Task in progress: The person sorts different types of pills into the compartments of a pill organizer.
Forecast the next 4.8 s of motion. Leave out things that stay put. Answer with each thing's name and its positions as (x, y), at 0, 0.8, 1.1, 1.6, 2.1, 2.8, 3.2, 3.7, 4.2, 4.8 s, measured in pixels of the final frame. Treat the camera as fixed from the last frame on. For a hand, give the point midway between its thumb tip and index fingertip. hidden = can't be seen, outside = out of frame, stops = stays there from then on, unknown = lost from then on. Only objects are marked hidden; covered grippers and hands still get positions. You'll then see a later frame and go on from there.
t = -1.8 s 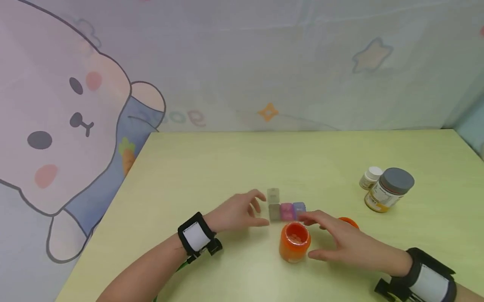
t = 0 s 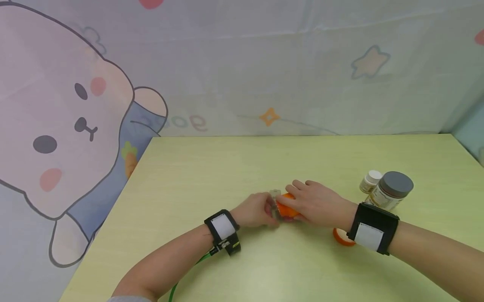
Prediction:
orange pill bottle: (289, 206) (287, 206) (287, 205) (287, 205) (287, 204) (306, 206) (298, 245) stops
orange bottle cap: (343, 237) (343, 237) (343, 237) (343, 237) (343, 237) (343, 237) (343, 237) (343, 237) (345, 232) (316, 223)
left hand: (281, 211) (280, 211) (280, 212) (280, 212) (280, 212) (281, 211) (281, 210) (278, 201) (308, 238) (308, 243)
right hand: (288, 204) (288, 204) (288, 204) (288, 201) (289, 200) (300, 205) (295, 233) (319, 221) (337, 230) (309, 219)

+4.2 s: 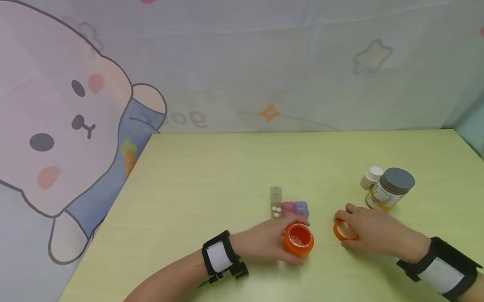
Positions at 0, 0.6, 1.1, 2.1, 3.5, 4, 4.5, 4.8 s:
orange bottle cap: (345, 230) (313, 221) (302, 233) (300, 235) (300, 234) (300, 234) (302, 231) (309, 229)
right hand: (337, 227) (309, 217) (305, 228) (317, 224) (314, 233) (296, 226) (295, 227) (302, 224)

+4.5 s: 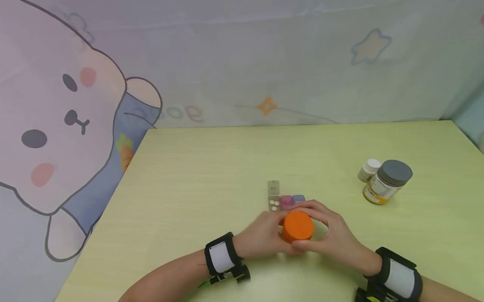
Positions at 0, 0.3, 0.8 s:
orange pill bottle: (296, 234) (302, 232) (334, 188)
orange bottle cap: (299, 226) (305, 222) (340, 176)
left hand: (306, 230) (304, 225) (289, 216)
right hand: (293, 221) (300, 218) (333, 177)

